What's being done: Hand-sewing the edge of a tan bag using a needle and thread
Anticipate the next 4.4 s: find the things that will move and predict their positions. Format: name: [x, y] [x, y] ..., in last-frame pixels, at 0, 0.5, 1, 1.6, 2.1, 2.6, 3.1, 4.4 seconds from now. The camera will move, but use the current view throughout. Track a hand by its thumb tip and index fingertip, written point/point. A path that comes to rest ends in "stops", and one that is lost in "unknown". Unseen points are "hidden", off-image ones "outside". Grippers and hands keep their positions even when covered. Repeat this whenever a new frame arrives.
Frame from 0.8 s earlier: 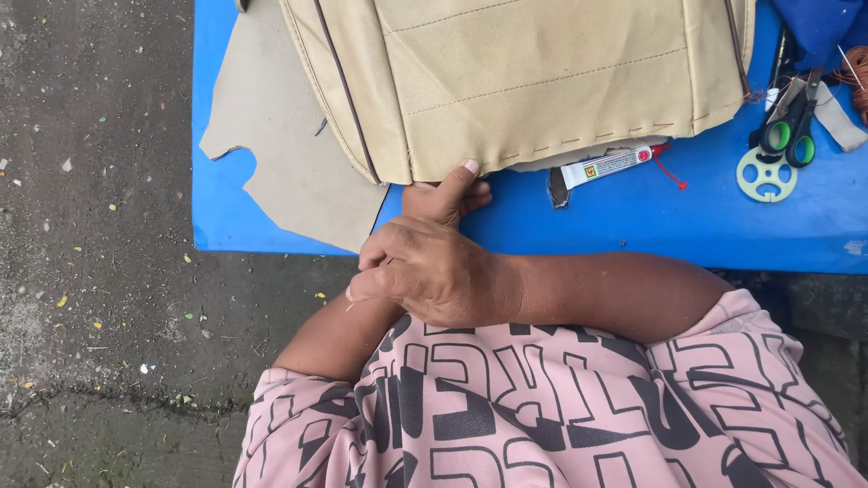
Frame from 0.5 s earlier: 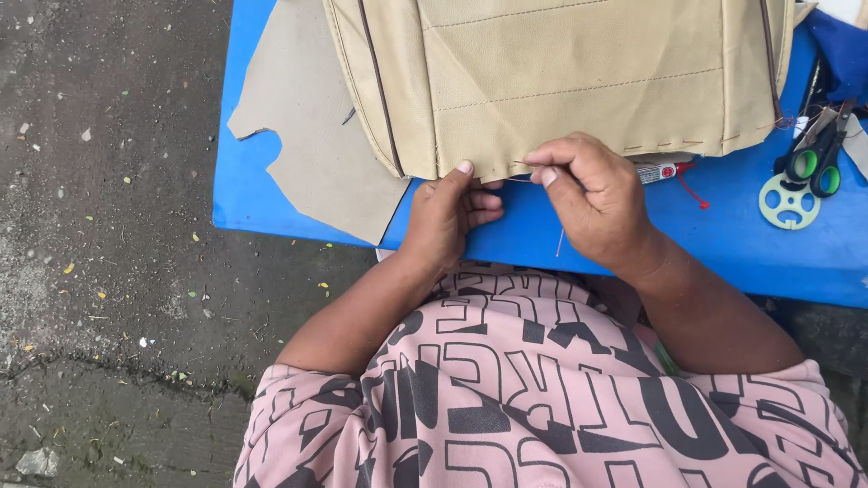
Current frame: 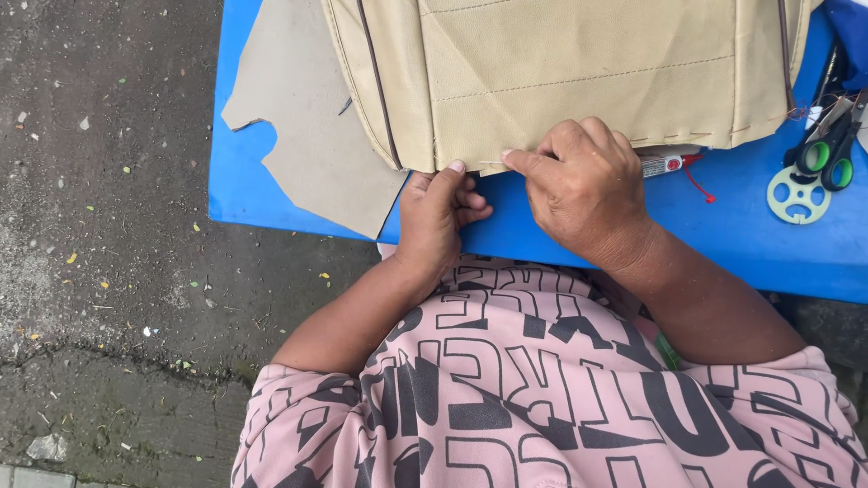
tan leather bag: [570, 73] [562, 75] [567, 78] [566, 76] [570, 75] [572, 91] [584, 67] [586, 50]
sewing needle with thread: [492, 163] [475, 163] [463, 161] [448, 159] [439, 165] [363, 228] [345, 254] [499, 180]
left hand: [460, 161]/[464, 177] [466, 163]/[465, 177] [452, 161]/[459, 177] [460, 158]/[466, 175] [464, 161]/[471, 179] [477, 168]/[482, 190] [483, 161]/[482, 185] [444, 72]/[408, 5]
right hand: [531, 155]/[518, 162] [506, 157]/[495, 163] [506, 152]/[495, 160] [479, 161]/[476, 154] [473, 153]/[473, 146] [359, 213]/[380, 211] [365, 253]/[361, 241] [739, 29]/outside

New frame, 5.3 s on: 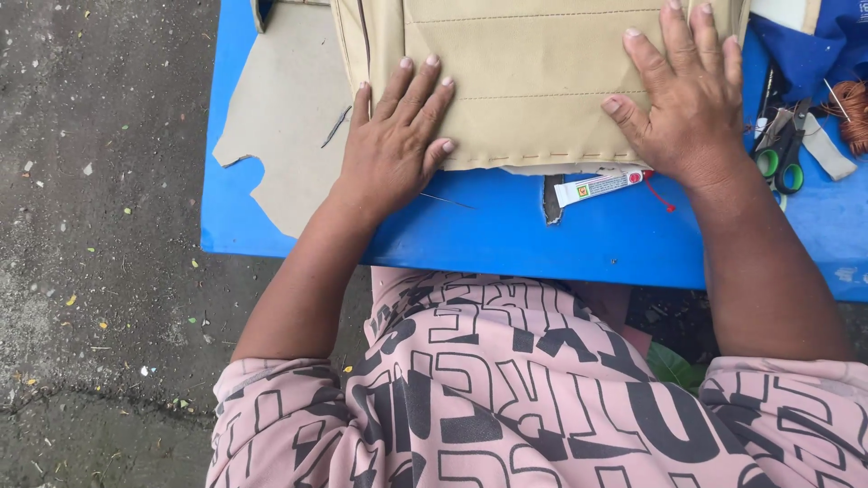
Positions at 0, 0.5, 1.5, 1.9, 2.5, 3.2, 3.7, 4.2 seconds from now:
sewing needle with thread: [448, 202] [448, 202] [448, 202] [415, 200] [387, 218] [390, 197] [310, 186] [504, 204]
left hand: [455, 138]/[451, 78] [449, 149]/[465, 103] [377, 170]/[368, 127] [385, 177]/[403, 192] [373, 147]/[379, 180] [355, 141]/[329, 165] [197, 131]/[200, 176] [483, 162]/[456, 196]
right hand: [608, 100]/[632, 35] [658, 143]/[672, 74] [659, 173]/[669, 161] [547, 190]/[551, 174] [535, 175]/[542, 155] [513, 160]/[509, 89] [513, 168]/[511, 88] [481, 181]/[480, 144]

